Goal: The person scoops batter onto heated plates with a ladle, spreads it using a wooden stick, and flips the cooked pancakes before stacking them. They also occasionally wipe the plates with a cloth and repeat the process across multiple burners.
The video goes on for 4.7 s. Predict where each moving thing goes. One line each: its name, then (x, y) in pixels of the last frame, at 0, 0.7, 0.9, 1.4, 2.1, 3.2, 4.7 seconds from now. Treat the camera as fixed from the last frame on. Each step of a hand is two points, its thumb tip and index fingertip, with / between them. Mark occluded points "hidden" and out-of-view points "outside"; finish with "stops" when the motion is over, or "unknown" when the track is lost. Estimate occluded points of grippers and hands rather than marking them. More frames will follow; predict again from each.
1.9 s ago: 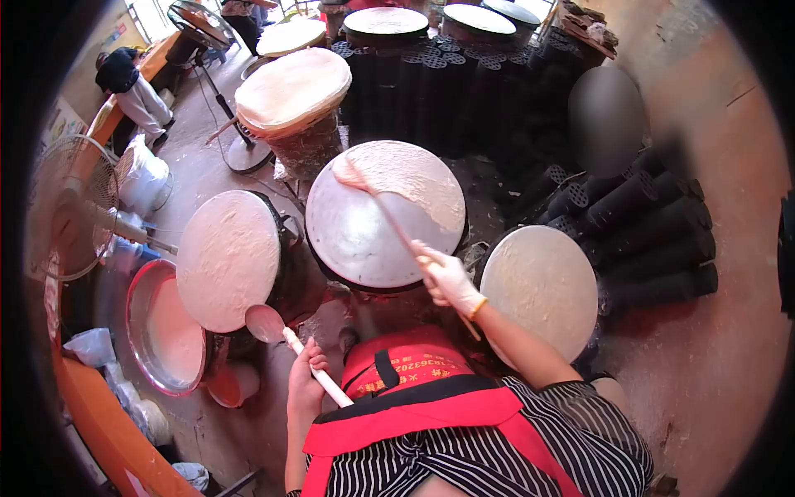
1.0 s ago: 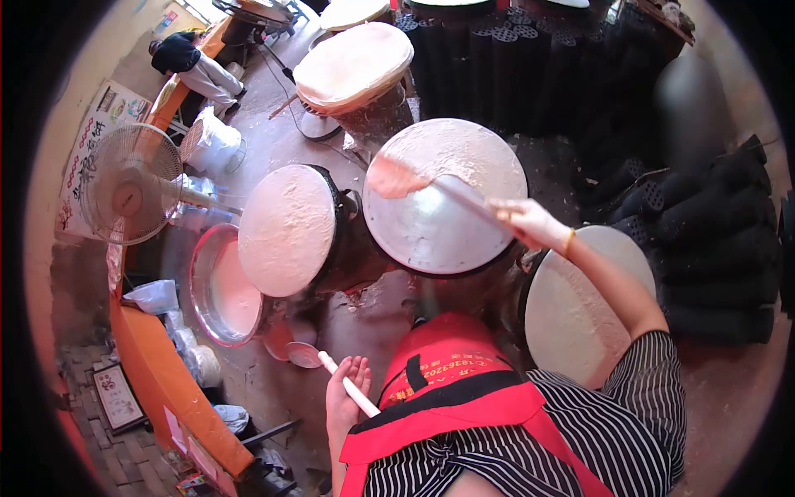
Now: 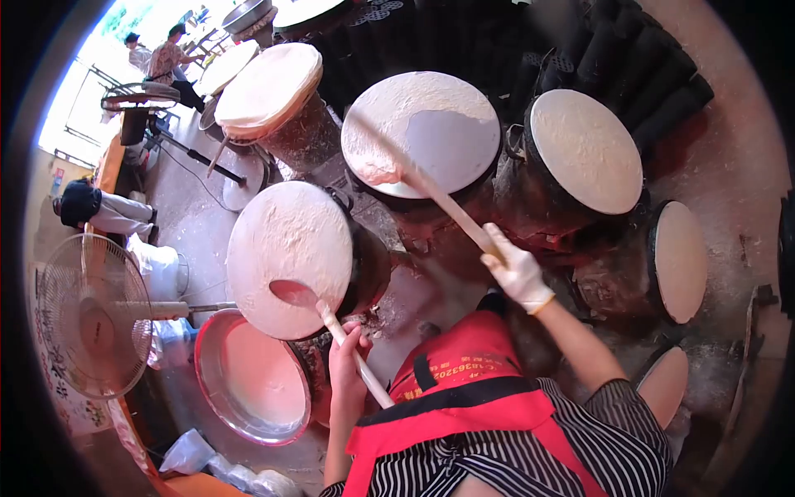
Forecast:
metal ladle with white handle: (333, 328) (320, 387) (320, 393) (347, 371) (426, 293) (408, 299) (397, 198)
long wooden spreading stick: (437, 196) (423, 222) (376, 207) (443, 209) (512, 180) (488, 176) (471, 188)
left hand: (356, 329)/(356, 324) (343, 389)/(339, 381) (343, 396)/(339, 388) (369, 370)/(367, 367) (443, 291)/(445, 291) (418, 301)/(423, 301) (404, 183)/(410, 185)
right hand: (488, 256)/(492, 223) (422, 244)/(426, 226) (376, 220)/(378, 205) (446, 226)/(444, 214) (532, 202)/(522, 193) (482, 185)/(482, 172) (498, 219)/(486, 203)

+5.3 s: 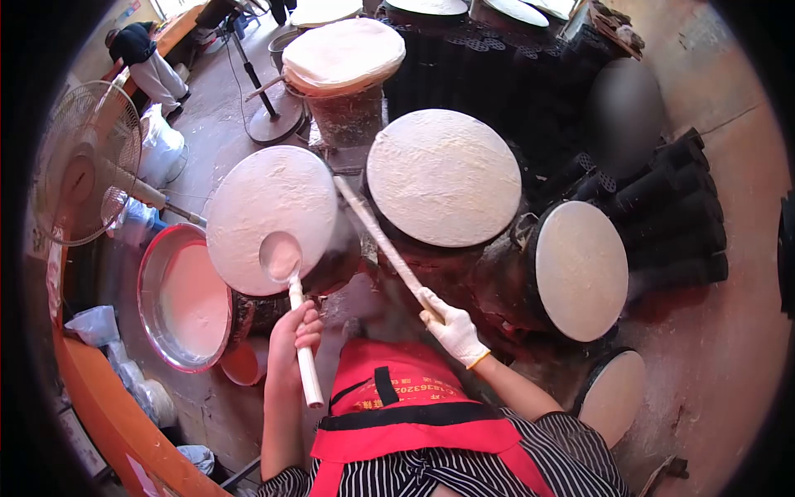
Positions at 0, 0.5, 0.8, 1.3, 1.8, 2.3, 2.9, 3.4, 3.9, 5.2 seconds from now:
metal ladle with white handle: (298, 311) (209, 273) (206, 261) (208, 273) (285, 259) (453, 423) (539, 496) outside outside (183, 308)
long wooden spreading stick: (395, 257) (383, 171) (348, 204) (362, 190) (412, 453) outside outside outside outside (169, 295)
left hand: (302, 304)/(308, 304) (212, 277)/(219, 272) (206, 267)/(215, 264) (207, 280)/(216, 276) (285, 271)/(295, 267) (450, 421)/(451, 430) (540, 495)/outside outside outside (182, 323)/(182, 319)
right hand: (429, 312)/(431, 287) (385, 182)/(391, 167) (351, 215)/(357, 203) (356, 220)/(366, 212) (388, 474)/(395, 475) outside outside unknown

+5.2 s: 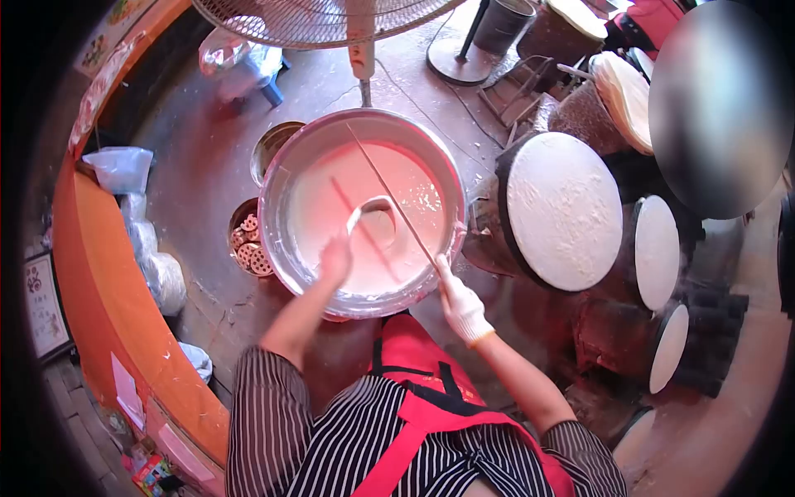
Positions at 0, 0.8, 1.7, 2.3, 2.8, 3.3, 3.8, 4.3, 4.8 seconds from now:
metal ladle with white handle: (354, 224) (350, 287) outside outside outside outside (516, 468) (496, 469) (475, 494)
long wooden spreading stick: (404, 217) (425, 312) outside outside outside outside outside outside outside
left hand: (345, 243)/(342, 236) (334, 268)/(351, 287) outside outside outside outside (505, 473)/(504, 470) (481, 476)/(482, 470) outside/(467, 492)
right hand: (444, 290)/(445, 258) (467, 397)/(474, 376) outside outside outside outside outside outside outside

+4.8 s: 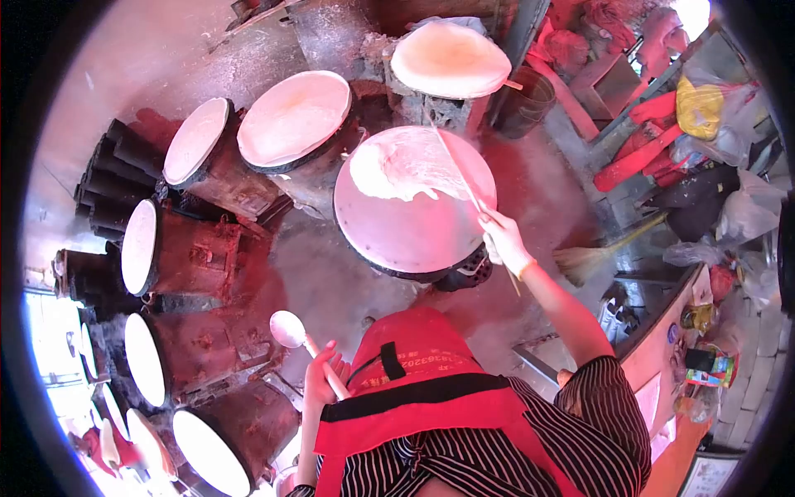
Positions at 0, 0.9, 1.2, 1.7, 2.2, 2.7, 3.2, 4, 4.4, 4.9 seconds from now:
metal ladle with white handle: (313, 352) (322, 353) (287, 347) (245, 386) (267, 375) (308, 371) (341, 369) (340, 353) (341, 331) (368, 260)
long wooden spreading stick: (475, 203) (451, 250) (459, 305) (335, 231) (370, 292) (407, 302) (487, 243) (452, 273) (443, 263) (408, 292)
left hand: (331, 354)/(328, 341) (339, 362)/(340, 350) (297, 353)/(302, 351) (254, 389)/(260, 388) (277, 378)/(285, 374) (320, 375)/(325, 369) (356, 372)/(361, 373) (344, 361)/(349, 362) (341, 336)/(348, 338) (370, 263)/(377, 263)
right hand: (480, 222)/(473, 214) (490, 292)/(480, 279) (455, 363)/(445, 349) (323, 241)/(334, 231) (368, 282)/(368, 272) (410, 298)/(404, 288) (495, 259)/(488, 247) (448, 301)/(454, 287) (452, 308)/(451, 290) (411, 326)/(412, 309)

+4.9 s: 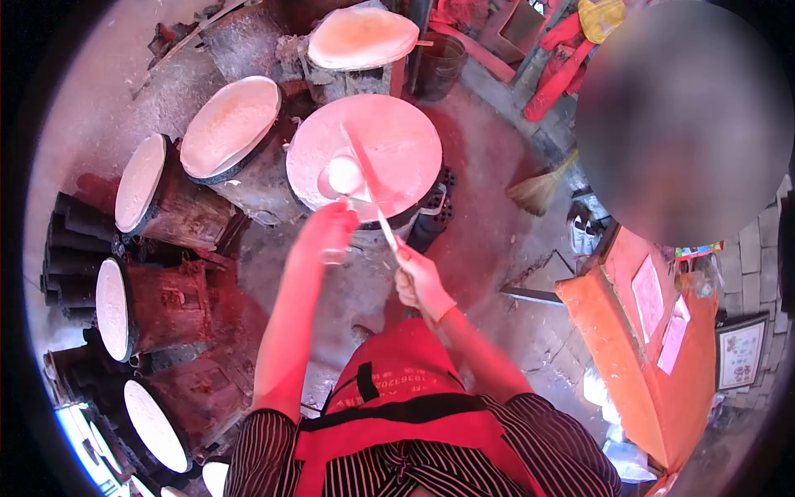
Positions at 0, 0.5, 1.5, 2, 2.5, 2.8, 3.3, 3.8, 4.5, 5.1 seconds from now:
metal ladle with white handle: (338, 209) (271, 296) (142, 246) (130, 188) (150, 133) (158, 118) (218, 107) (175, 83) (129, 201) (144, 222)
long wooden spreading stick: (385, 226) (422, 223) (171, 175) (264, 57) outside (409, 33) (313, 58) (237, 123) (200, 138) (202, 127)
thin round pancake: (230, 127) (230, 127) (224, 126) (221, 94) outside (360, 37) stops
left hand: (341, 209)/(347, 210) (275, 294)/(281, 296) (143, 246)/(150, 243) (130, 187)/(135, 187) (148, 134)/(155, 131) (153, 121)/(162, 117) (216, 113)/(221, 110) (166, 91)/(167, 88) (135, 199)/(136, 201) (151, 219)/(155, 221)
right hand: (399, 258)/(394, 243) (414, 250)/(420, 232) (184, 175)/(187, 149) (190, 67)/(195, 68) outside (391, 41)/(394, 49) (314, 64)/(311, 73) (230, 147)/(237, 129) (197, 141)/(205, 131) (205, 141)/(207, 136)

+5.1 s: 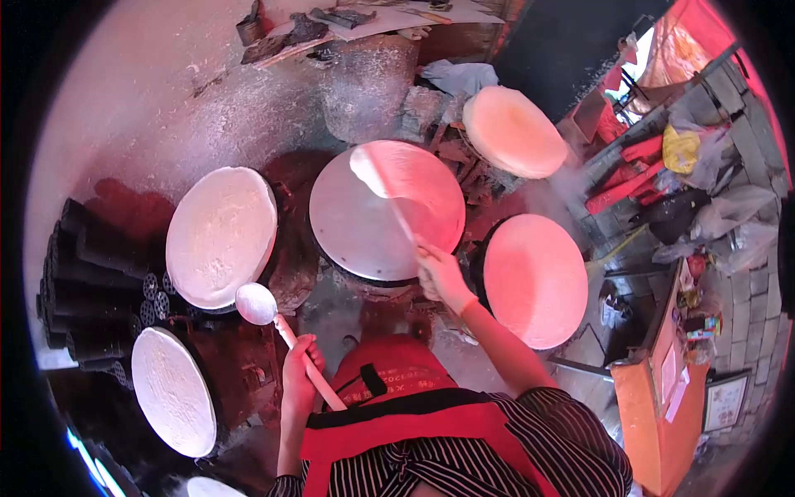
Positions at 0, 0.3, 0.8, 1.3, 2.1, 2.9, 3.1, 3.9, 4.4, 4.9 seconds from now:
metal ladle with white handle: (288, 338) (308, 353) (330, 364) (352, 386) (270, 408) (271, 429) (278, 429) (347, 397) (379, 377) (368, 368)
long wooden spreading stick: (405, 226) (412, 223) (421, 207) (419, 225) (363, 287) (389, 283) (326, 291) (436, 289) (443, 236) (434, 258)
left hand: (307, 338)/(309, 337) (327, 351)/(328, 347) (352, 355)/(347, 347) (375, 380)/(365, 371) (289, 418)/(289, 405) (289, 436)/(291, 424) (294, 436)/(297, 425) (364, 397)/(365, 388) (396, 378)/(397, 373) (374, 371)/(378, 370)
right hand: (419, 253)/(413, 243) (421, 236)/(412, 231) (448, 222)/(436, 216) (463, 239)/(446, 232) (360, 306)/(354, 298) (387, 295)/(382, 284) (328, 305)/(329, 286) (442, 307)/(435, 288) (446, 237)/(446, 221) (438, 276)/(437, 263)

